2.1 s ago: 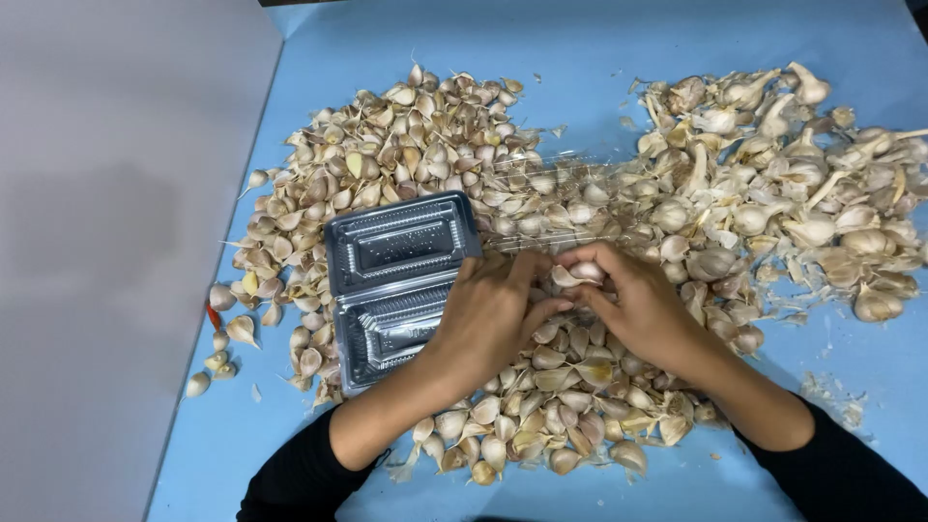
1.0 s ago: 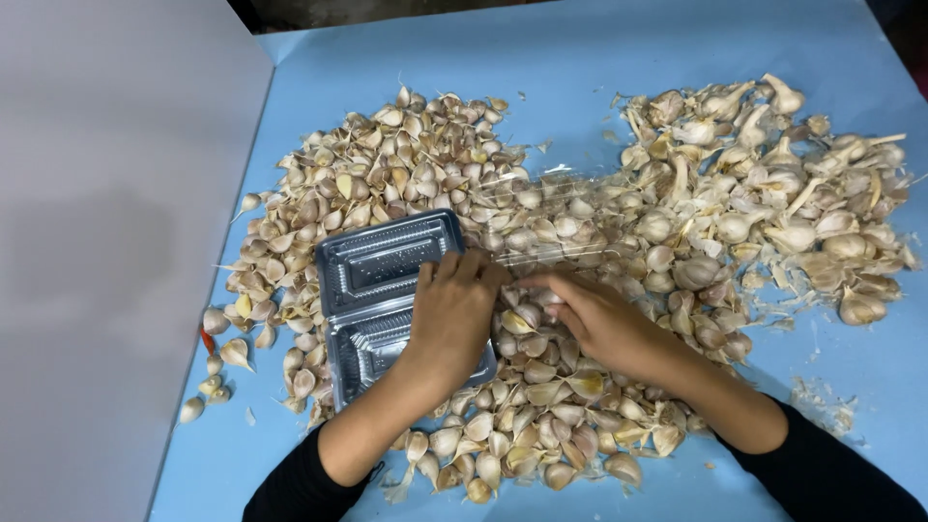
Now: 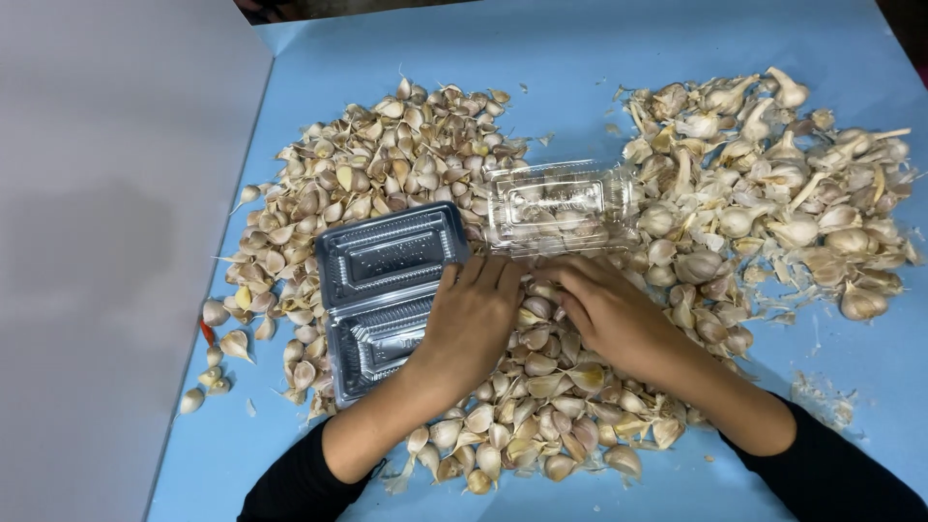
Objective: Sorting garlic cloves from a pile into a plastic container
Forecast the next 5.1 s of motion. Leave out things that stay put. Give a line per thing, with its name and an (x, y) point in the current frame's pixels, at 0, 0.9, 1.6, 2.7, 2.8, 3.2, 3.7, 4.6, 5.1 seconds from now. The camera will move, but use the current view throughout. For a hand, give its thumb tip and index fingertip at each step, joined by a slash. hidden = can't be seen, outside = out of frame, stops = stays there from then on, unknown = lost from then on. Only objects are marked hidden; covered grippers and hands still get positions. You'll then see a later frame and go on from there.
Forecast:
left hand: (509, 298)/(520, 278) (494, 295)/(499, 279) (474, 299)/(483, 279) (523, 377)/(537, 354) (526, 373)/(534, 355) (519, 385)/(532, 361) (500, 348)/(522, 332) (434, 343)/(515, 301) (435, 344)/(505, 304)
right hand: (559, 297)/(535, 272) (568, 339)/(559, 310) (558, 343)/(546, 302) (586, 385)/(552, 383) (582, 389)/(539, 385) (579, 396)/(534, 384) (609, 400)/(536, 400) (603, 385)/(531, 373) (570, 405)/(534, 385)

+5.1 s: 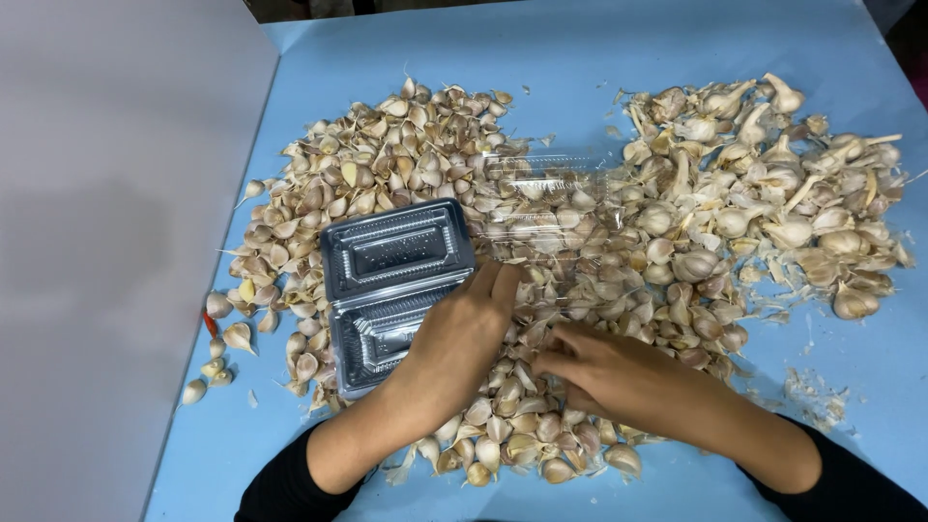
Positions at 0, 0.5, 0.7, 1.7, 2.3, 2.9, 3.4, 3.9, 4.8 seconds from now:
left hand: (439, 334)/(509, 295) (490, 313)/(533, 268) (530, 314)/(538, 281) (517, 299)/(533, 284) (526, 306)/(533, 288) (522, 294)/(538, 281) (521, 290)/(526, 283) (515, 299)/(537, 287) (520, 304)/(525, 293)
right hand: (571, 396)/(536, 376) (558, 311)/(555, 284) (560, 305)/(561, 283) (589, 295)/(579, 278) (586, 306)/(571, 283) (579, 295)/(552, 260) (584, 285)/(555, 264) (584, 290)/(557, 275) (589, 312)/(570, 282)

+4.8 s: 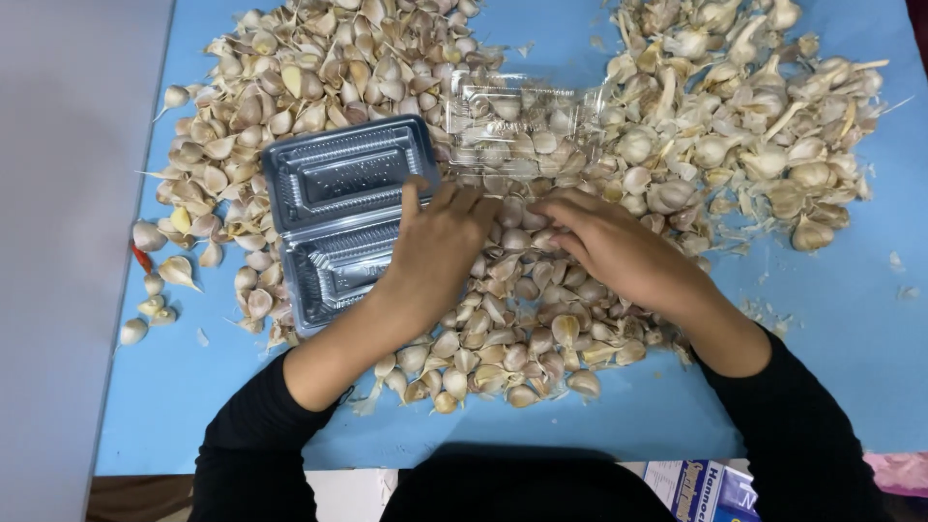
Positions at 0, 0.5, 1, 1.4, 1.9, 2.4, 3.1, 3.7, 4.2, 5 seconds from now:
left hand: (488, 236)/(493, 225) (464, 222)/(468, 209) (428, 224)/(438, 206) (436, 208)/(449, 185) (426, 192)/(438, 162) (441, 190)/(445, 163) (412, 159)/(428, 147) (451, 221)/(450, 203) (434, 216)/(447, 199) (478, 234)/(501, 211)
right hand: (559, 245)/(541, 213) (554, 224)/(535, 206) (481, 200)/(484, 201) (528, 180)/(526, 174) (654, 203)/(663, 182) (554, 183)/(554, 167) (528, 208)/(525, 195) (493, 210)/(497, 203) (499, 215)/(498, 201) (555, 226)/(548, 224)

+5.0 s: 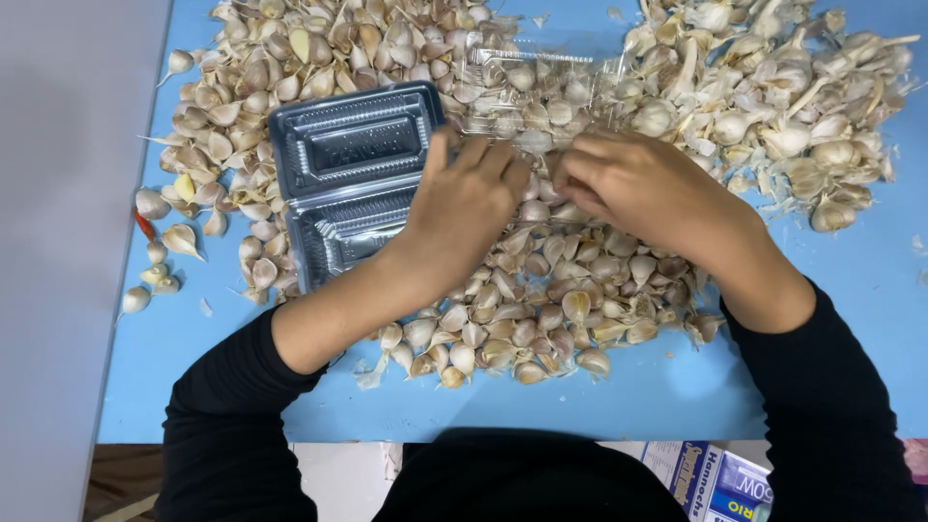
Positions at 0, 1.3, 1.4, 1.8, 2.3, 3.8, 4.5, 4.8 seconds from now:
pointed white garlic clove: hidden (592, 235) (589, 197) (527, 156) (503, 176) hidden hidden hidden
left hand: (492, 200)/(517, 176) (444, 192)/(481, 165) (464, 177)/(482, 159) (464, 184)/(486, 165) (453, 201)/(477, 189) (476, 183)/(482, 133) (476, 195)/(472, 126) (484, 190)/(475, 136)
right hand: (573, 192)/(566, 190) (598, 258)/(570, 231) (594, 222)/(577, 193) (529, 177)/(523, 146) (521, 180)/(504, 164) (545, 248)/(528, 251) (569, 176)/(566, 151) (604, 164)/(631, 188)

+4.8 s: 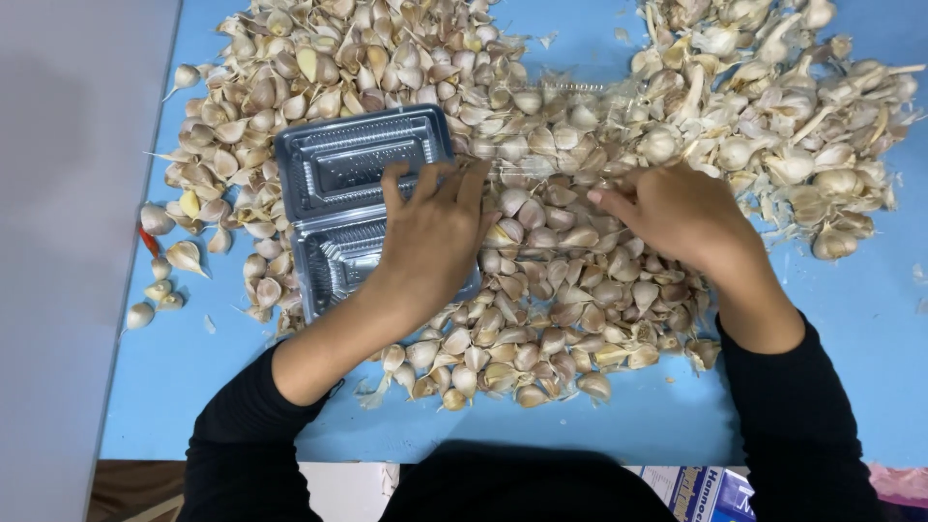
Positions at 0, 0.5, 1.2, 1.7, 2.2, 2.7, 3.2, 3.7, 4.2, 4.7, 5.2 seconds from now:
clear plastic clamshell container: (558, 171) (548, 161) (560, 130) (568, 124) (581, 128) (584, 124) (570, 108) (494, 116) (483, 106) (465, 91) (518, 113)
stack of dark plastic containers: (377, 212) (377, 212) (377, 212) (377, 212) (377, 212) (377, 212) (377, 212) (377, 212) (380, 201) (380, 201) (299, 210)
plump pink garlic clove: hidden hidden hidden hidden hidden hidden hidden hidden hidden (484, 260) (521, 251)
left hand: (490, 219)/(482, 166) (492, 226)/(481, 185) (506, 194)/(466, 126) (517, 235)/(465, 82) (520, 348)/(539, 139) (550, 290)/(541, 145) (534, 268)/(491, 120) (483, 281)/(427, 143) (473, 239)/(424, 116) (465, 217)/(407, 86) (513, 257)/(455, 116)
right hand: (609, 193)/(635, 216) (618, 169)/(625, 166) (628, 151)/(614, 133) (633, 163)/(610, 146) (642, 164)/(615, 150) (644, 162)/(617, 144) (673, 157)/(624, 138) (567, 239)/(556, 216) (547, 247)/(533, 238) (487, 268)/(470, 235) (459, 280)/(469, 292)

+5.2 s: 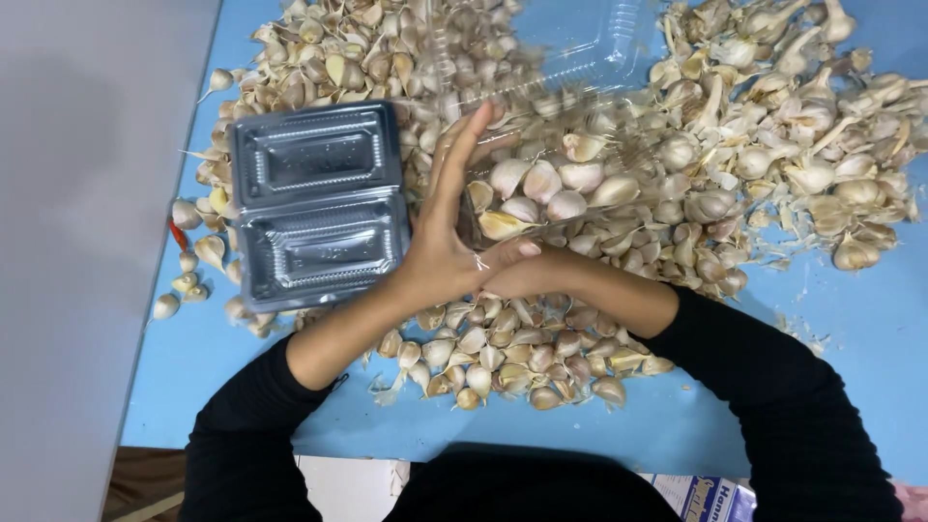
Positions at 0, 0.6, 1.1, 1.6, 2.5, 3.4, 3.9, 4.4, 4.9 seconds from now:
clear plastic clamshell container: (542, 104) (516, 100) (545, 137) (545, 135) (538, 131) (525, 136) (520, 122) stops
stack of dark plastic containers: (322, 206) (275, 194) stops
plump pink garlic clove: (538, 248) (589, 235) (602, 170) (595, 187) (590, 181) (591, 179) (583, 165) (592, 175) (592, 180)
left hand: (533, 247)/(479, 111) (513, 237)/(450, 121) (525, 261)/(498, 151) (523, 262)/(492, 150) (523, 254)/(485, 143) (519, 260)/(492, 154) (518, 240)/(477, 143) (520, 242)/(492, 147) (521, 249)/(491, 154)
right hand: (474, 279)/(484, 292) (602, 247)/(578, 220) (603, 191)/(616, 153) (602, 205)/(602, 169) (611, 177)/(596, 140) (620, 172)/(595, 138) (620, 223)/(606, 181) (633, 221)/(622, 212) (638, 205)/(613, 181)

